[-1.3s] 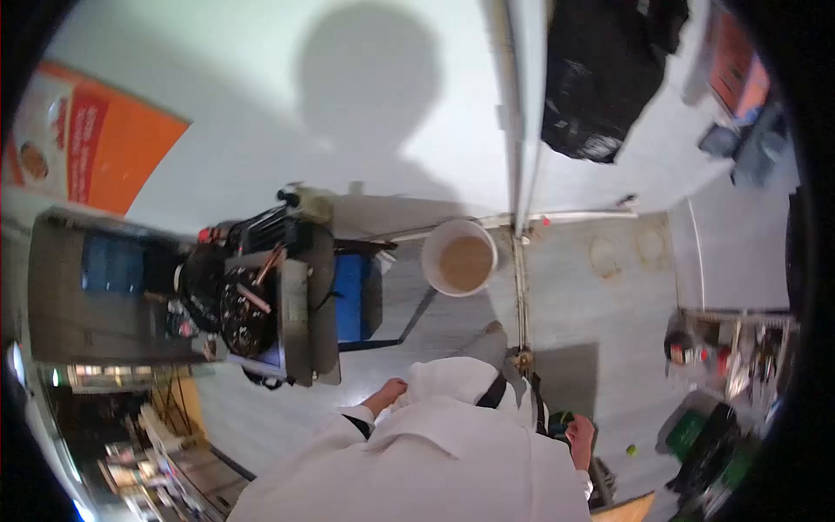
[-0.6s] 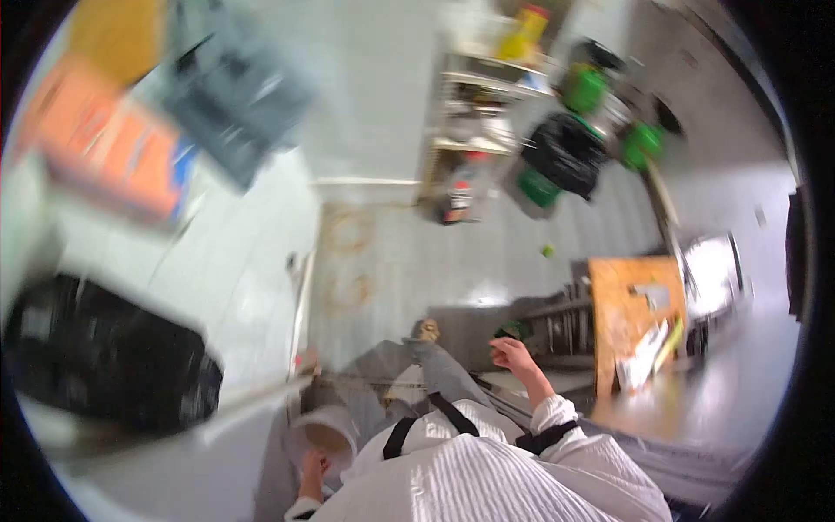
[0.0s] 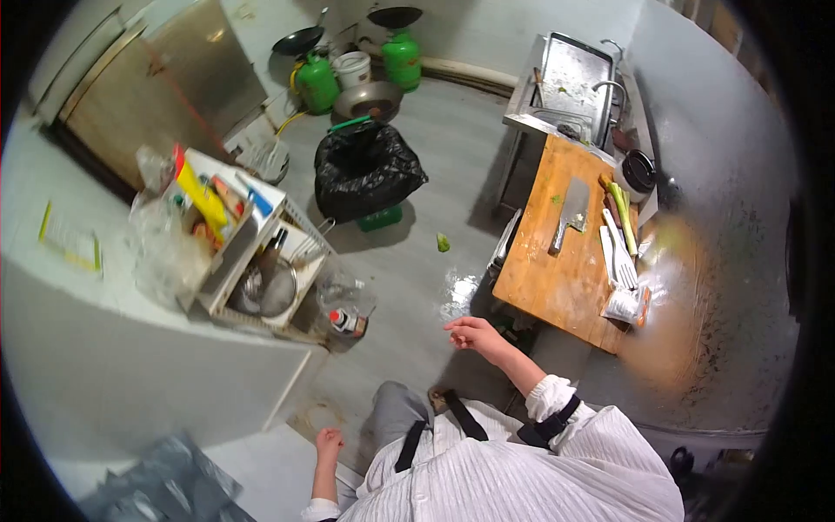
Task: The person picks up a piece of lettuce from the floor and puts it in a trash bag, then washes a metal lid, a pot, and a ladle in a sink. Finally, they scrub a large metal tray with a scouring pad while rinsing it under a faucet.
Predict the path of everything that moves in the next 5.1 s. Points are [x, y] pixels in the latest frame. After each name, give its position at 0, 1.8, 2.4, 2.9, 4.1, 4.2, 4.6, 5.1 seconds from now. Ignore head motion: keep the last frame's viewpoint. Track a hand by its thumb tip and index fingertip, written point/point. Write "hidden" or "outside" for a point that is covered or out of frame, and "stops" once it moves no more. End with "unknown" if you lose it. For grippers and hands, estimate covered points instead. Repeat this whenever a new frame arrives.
piece of lettuce: [444, 243] [442, 235] [365, 155] [365, 155] hidden hidden hidden hidden
left hand: [341, 435]/[339, 430] [343, 272]/[343, 274] [339, 221]/[340, 223] [394, 131]/[395, 132] [610, 101]/[613, 100] [611, 107]/[615, 107] [615, 112]/[613, 114] [612, 108]/[609, 111]
right hand: [456, 330]/[447, 329] [451, 206]/[444, 205] [379, 125]/[378, 125] [485, 86]/[486, 89] [557, 95]/[556, 98] [557, 93]/[557, 99] [569, 103]/[579, 115] [570, 108]/[584, 121]

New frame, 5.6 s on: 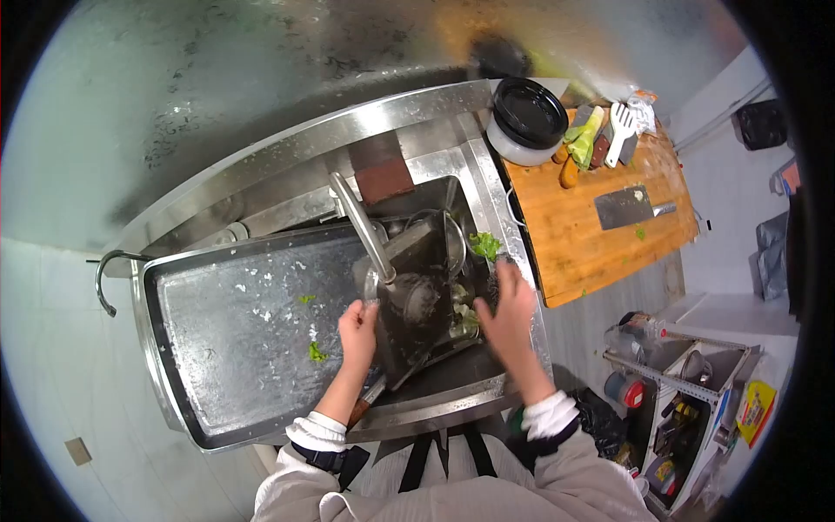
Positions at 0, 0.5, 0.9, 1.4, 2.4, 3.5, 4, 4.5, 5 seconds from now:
rectangular metal lid: [415, 300] [419, 292] [403, 323] [381, 328] [365, 302] [366, 297] [342, 307] [336, 311] [333, 314]
steel wool scouring pad: [494, 281] [380, 299] [378, 252] [412, 259] [463, 270] hidden hidden [448, 279] [431, 266]
left hand: [374, 303]/[370, 321] [362, 304]/[367, 316] [355, 307]/[352, 325] [324, 308]/[336, 319] [282, 368]/[297, 350] [302, 334]/[321, 329] [267, 358]/[289, 348] [269, 381]/[289, 367] [276, 381]/[290, 364]
right hand: [473, 309]/[494, 271] [391, 318]/[379, 292] [384, 263]/[388, 241] [425, 247]/[428, 221] [450, 268]/[452, 259] [397, 327]/[399, 293] [448, 277]/[454, 265] [444, 280]/[448, 270] [429, 292]/[441, 278]

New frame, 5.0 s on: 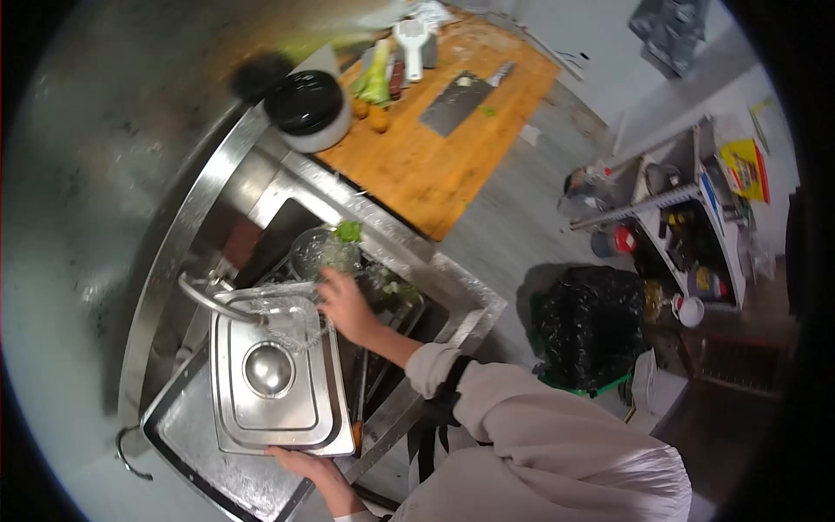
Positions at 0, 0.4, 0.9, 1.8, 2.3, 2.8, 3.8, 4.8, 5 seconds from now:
rectangular metal lid: [275, 371] [282, 356] [311, 371] [319, 321] [329, 349] [270, 381] [248, 344] [252, 356] [262, 344]
steel wool scouring pad: [321, 281] [314, 400] [344, 353] [402, 262] [317, 382] [304, 346] [306, 365] [298, 388] [294, 430]
left hand: [264, 448]/[272, 429] [265, 429]/[275, 410] [258, 427]/[276, 419] [249, 349]/[267, 346] [290, 390]/[284, 378] [291, 444]/[269, 432] [285, 409]/[265, 398] [252, 420]/[258, 406] [261, 415]/[267, 402]
right hand: [322, 305]/[322, 288] [331, 415]/[318, 406] [314, 278]/[311, 260] [398, 286]/[396, 262] [322, 398]/[311, 380] [306, 360]/[293, 338] [313, 377]/[306, 363] [308, 399]/[297, 385] [308, 436]/[288, 426]

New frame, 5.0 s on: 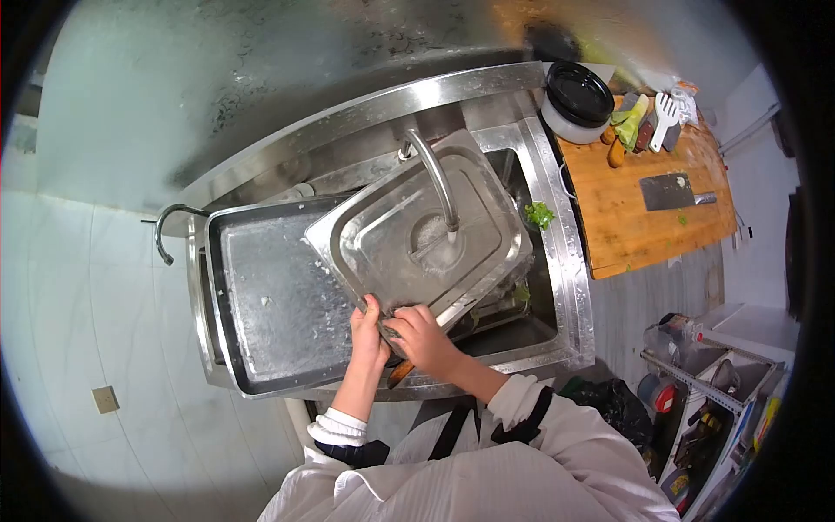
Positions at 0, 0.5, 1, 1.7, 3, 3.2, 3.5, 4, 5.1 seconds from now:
rectangular metal lid: [424, 240] [420, 239] [420, 248] [408, 244] [437, 273] [450, 287] [439, 280] [455, 278] [435, 272]
steel wool scouring pad: [390, 330] [420, 306] [419, 330] [458, 268] [434, 274] [422, 284] [402, 299] [411, 261] [460, 232]
left hand: [369, 296]/[379, 289] [374, 292]/[389, 287] [376, 302]/[382, 293] [366, 307]/[372, 294] [423, 322]/[406, 306] [428, 330]/[418, 305] [420, 322]/[418, 300] [431, 313]/[429, 292] [413, 310]/[414, 293]
right hand: [397, 344]/[391, 323] [418, 321]/[415, 302] [423, 343]/[423, 333] [450, 284]/[457, 272] [441, 300]/[437, 275] [405, 283]/[390, 259] [411, 302]/[399, 286] [419, 274]/[413, 260] [448, 249]/[458, 218]

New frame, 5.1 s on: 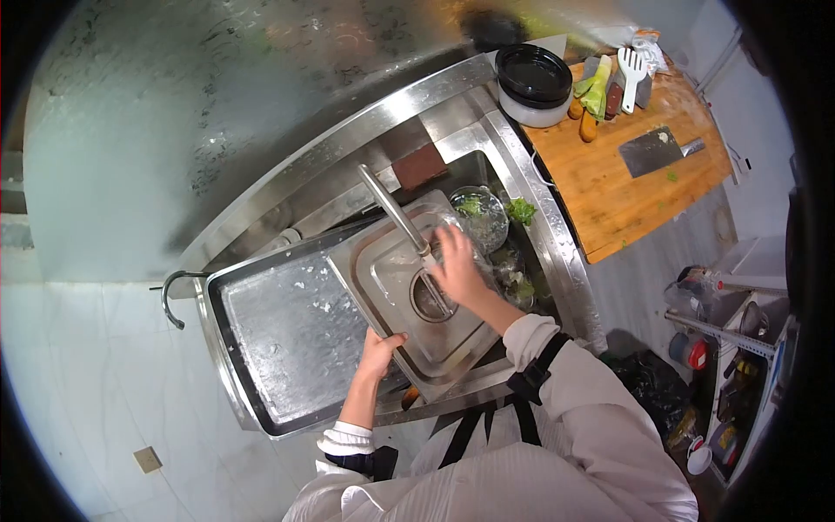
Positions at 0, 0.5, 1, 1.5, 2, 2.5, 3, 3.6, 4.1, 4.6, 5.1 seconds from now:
rectangular metal lid: [420, 295] [453, 294] [424, 303] [401, 298] [395, 294] [367, 268] [358, 266] [357, 263] [358, 258] [351, 240] [383, 243]
steel wool scouring pad: [437, 251] [451, 224] [464, 200] [434, 254] [442, 256] [423, 314] [403, 338] [427, 327] [411, 330] [427, 274] [408, 310]
left hand: [405, 337]/[403, 320] [428, 322]/[431, 299] [395, 345]/[391, 324] [389, 347]/[380, 329] [383, 346]/[372, 327] [367, 327]/[349, 315] [352, 315]/[350, 309] [349, 316]/[350, 306] [350, 312]/[351, 302] [346, 292]/[357, 280] [369, 294]/[381, 284]
right hand: [429, 270]/[431, 238] [384, 231]/[378, 212] [457, 202]/[461, 202] [426, 276]/[433, 247] [441, 268]/[443, 245] [427, 323]/[423, 300] [408, 352]/[401, 330] [429, 340]/[429, 331] [417, 338]/[421, 332] [429, 291]/[428, 286] [409, 318]/[410, 305]

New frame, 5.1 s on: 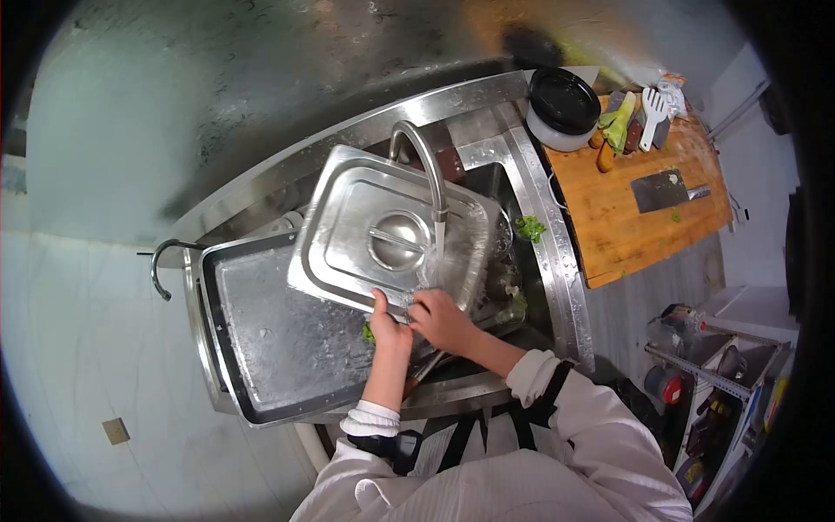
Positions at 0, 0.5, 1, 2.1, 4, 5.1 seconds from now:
rectangular metal lid: [394, 240] [402, 265] [400, 270] [419, 316] [255, 397] [216, 349]
steel wool scouring pad: [414, 311] [452, 273] [423, 300] [456, 242] hidden hidden
large metal tray: [287, 333] [287, 333] [287, 333] [287, 333] [278, 314] [303, 312]
left hand: [374, 289]/[386, 281] [375, 304]/[386, 296] [362, 305]/[383, 296] [382, 359]/[370, 318] [268, 441]/[249, 436] [232, 368]/[229, 374]
right hand: [414, 319]/[417, 306] [444, 290]/[447, 281] [421, 314]/[421, 304] [447, 246]/[453, 237] [402, 208]/[391, 199] [372, 396]/[365, 380]

